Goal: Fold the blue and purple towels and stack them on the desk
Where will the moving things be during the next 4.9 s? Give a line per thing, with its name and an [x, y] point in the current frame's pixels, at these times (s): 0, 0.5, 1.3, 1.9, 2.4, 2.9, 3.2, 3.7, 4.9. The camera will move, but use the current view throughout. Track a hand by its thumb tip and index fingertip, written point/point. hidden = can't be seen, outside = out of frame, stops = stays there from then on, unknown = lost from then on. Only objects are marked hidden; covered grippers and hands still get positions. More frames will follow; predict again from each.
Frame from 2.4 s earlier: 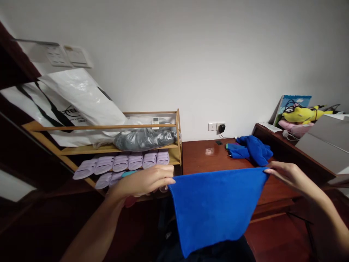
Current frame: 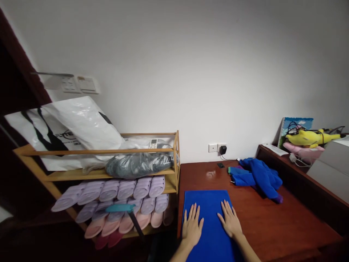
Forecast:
blue towel: [210, 222] [211, 223] [212, 219] [212, 223] [213, 224] [212, 228] [211, 224] [213, 229] [210, 219]
left hand: [202, 219]/[200, 206] [200, 242]/[200, 224] [207, 242]/[206, 224] [199, 239]/[201, 221] [200, 224]/[197, 209] [201, 224]/[201, 209] [199, 214]/[198, 201] [200, 215]/[201, 202] [199, 224]/[197, 210]
right hand: [219, 214]/[222, 202] [219, 238]/[221, 220] [213, 238]/[214, 221] [228, 236]/[232, 219] [225, 217]/[232, 206] [214, 221]/[216, 208] [214, 213]/[218, 202] [213, 213]/[213, 202] [217, 218]/[223, 207]

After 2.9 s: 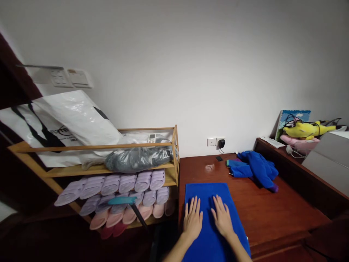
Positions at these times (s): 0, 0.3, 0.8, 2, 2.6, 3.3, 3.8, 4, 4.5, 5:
blue towel: [210, 216] [210, 213] [211, 217] [208, 209] [208, 201] [208, 205] [205, 195] [205, 193] [200, 176] [200, 175]
left hand: [200, 213]/[200, 200] [198, 204]/[197, 193] [199, 205]/[200, 193] [198, 213]/[196, 201] [205, 223]/[204, 208] [203, 240]/[201, 222] [202, 229]/[200, 213] unknown
right hand: [212, 210]/[215, 198] [213, 203]/[216, 193] [211, 203]/[212, 193] [215, 208]/[221, 197] [211, 212]/[218, 201] [220, 230]/[223, 214] [216, 219]/[218, 206] [218, 226]/[221, 214] [211, 199]/[213, 190] [211, 193]/[213, 185]

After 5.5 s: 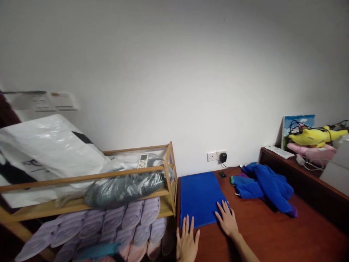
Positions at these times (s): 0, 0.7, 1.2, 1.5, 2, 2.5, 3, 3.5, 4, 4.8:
blue towel: [274, 189] [270, 183] [264, 231] [264, 252] outside outside outside outside outside outside
right hand: [217, 213]/[219, 203] [275, 200]/[272, 199] [267, 258]/[265, 260] [267, 253]/[270, 240] outside outside outside/[245, 261] outside outside/[272, 252] outside

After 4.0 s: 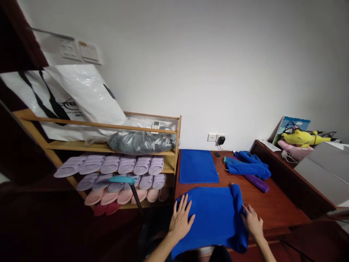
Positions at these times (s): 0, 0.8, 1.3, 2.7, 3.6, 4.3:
blue towel: [212, 217] [213, 218] [213, 217] [220, 209] [217, 215] [218, 212]
left hand: [192, 214]/[192, 200] [185, 197]/[185, 184] [191, 207]/[188, 194] [185, 204]/[187, 193] unknown
right hand: [242, 214]/[242, 205] [220, 218]/[222, 206] [236, 217]/[236, 208] [257, 210]/[258, 202] [259, 212]/[258, 205] [256, 203]/[257, 198]

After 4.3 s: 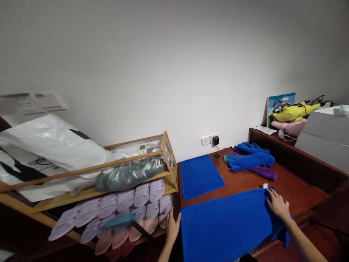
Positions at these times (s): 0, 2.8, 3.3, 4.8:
blue towel: [229, 223] [233, 205] [233, 210] [230, 200]
left hand: [180, 212]/[178, 207] [198, 241]/[194, 223] [187, 250]/[180, 235] [222, 174]/[220, 173]
right hand: [269, 196]/[268, 190] [286, 214]/[283, 196] [285, 213]/[285, 204] [240, 156]/[237, 147]

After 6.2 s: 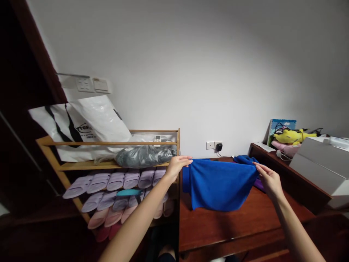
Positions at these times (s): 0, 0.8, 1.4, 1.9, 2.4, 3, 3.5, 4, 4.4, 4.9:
blue towel: [187, 178] [187, 178] [187, 178] [187, 178] [187, 178] [187, 178] [187, 178] [204, 182] stops
blue towel: [220, 184] [222, 204] [216, 222] [210, 211] [207, 204] [204, 198] [204, 201] [208, 227] [208, 223] [212, 218]
left hand: [193, 161]/[192, 159] [180, 177]/[180, 178] [179, 196]/[176, 201] [187, 177]/[183, 181] [187, 176]/[186, 177] [191, 182]/[190, 175] [194, 197]/[194, 186] [195, 221]/[196, 210] [189, 212]/[190, 206] [185, 205]/[183, 205]
right hand: [256, 167]/[253, 163] [271, 184]/[268, 180] [256, 194]/[254, 196] [231, 177]/[231, 181] [224, 178]/[224, 179] [215, 186]/[216, 181] [215, 196]/[216, 187] [227, 218]/[225, 211] [231, 214]/[233, 213] [241, 207]/[242, 212]

